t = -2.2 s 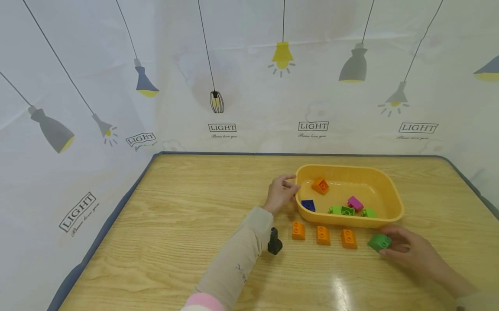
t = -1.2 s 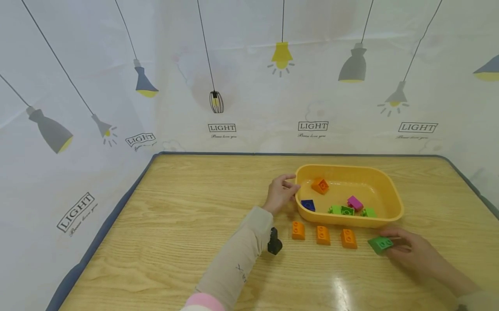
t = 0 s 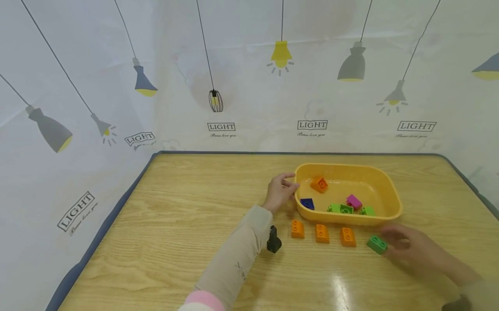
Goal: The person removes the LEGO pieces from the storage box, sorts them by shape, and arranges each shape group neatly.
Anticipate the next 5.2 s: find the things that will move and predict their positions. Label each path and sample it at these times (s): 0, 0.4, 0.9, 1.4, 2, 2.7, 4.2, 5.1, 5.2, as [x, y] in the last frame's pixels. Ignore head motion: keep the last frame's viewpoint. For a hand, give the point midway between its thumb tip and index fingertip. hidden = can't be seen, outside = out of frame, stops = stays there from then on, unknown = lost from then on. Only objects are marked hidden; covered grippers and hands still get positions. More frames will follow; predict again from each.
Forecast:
right hand: [374, 237] [370, 237] [370, 236] [369, 236] [374, 233] [355, 193] [318, 177] [316, 188] [315, 189]

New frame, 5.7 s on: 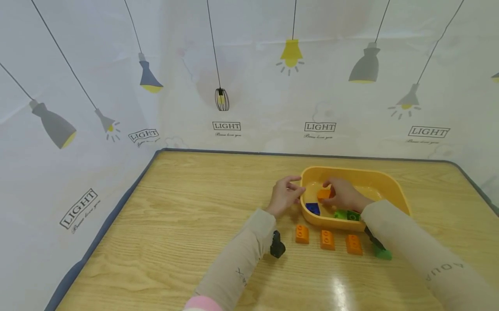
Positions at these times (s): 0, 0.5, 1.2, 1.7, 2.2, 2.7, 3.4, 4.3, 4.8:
orange sloped LEGO brick: [325, 194] [325, 194] [335, 196] [375, 208] [413, 235] [414, 248] stops
right hand: [319, 193] [319, 194] [328, 194] [365, 202] [401, 228] [408, 241] [407, 245] stops

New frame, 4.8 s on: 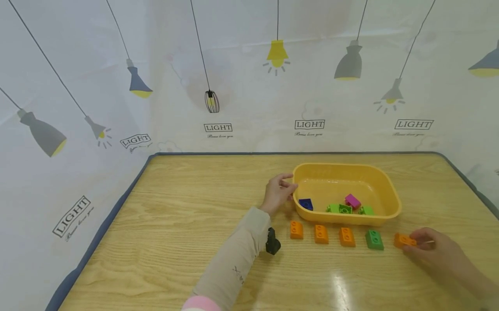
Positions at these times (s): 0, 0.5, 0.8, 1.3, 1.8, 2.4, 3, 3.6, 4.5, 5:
right hand: [400, 237] [400, 237] [396, 237] [395, 234] [390, 233] [392, 233] [402, 224] [373, 197] [341, 197] [344, 197]

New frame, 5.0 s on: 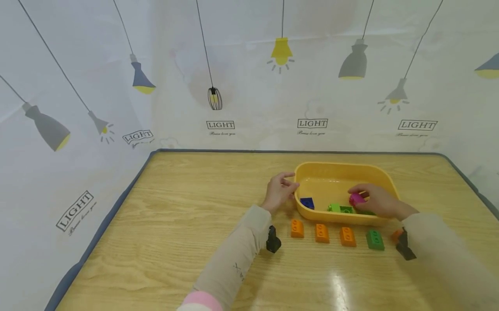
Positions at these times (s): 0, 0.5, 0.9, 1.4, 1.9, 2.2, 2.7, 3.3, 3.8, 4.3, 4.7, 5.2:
magenta LEGO brick: [357, 200] [361, 192] [356, 198] [327, 235] [304, 253] [298, 255] stops
right hand: [346, 197] [353, 191] [349, 198] [323, 232] [300, 248] [297, 250] [296, 250] [296, 250] [295, 247] [304, 237] [332, 205] [355, 198]

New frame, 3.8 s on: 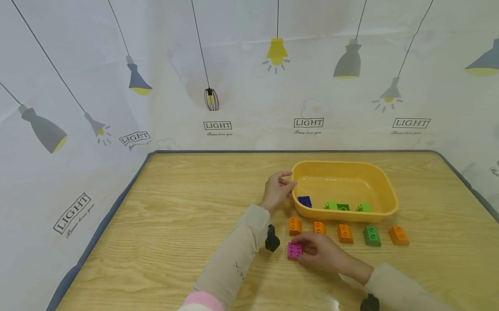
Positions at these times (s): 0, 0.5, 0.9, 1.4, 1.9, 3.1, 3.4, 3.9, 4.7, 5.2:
lime green LEGO brick: [364, 208] [364, 208] [364, 208] [364, 208] [364, 208] [347, 199] [348, 197] [350, 194] [342, 218] [329, 249]
right hand: [293, 245] [301, 235] [328, 203] [351, 196] [352, 201] [340, 192] [339, 194] [342, 187] [337, 211] [321, 240]

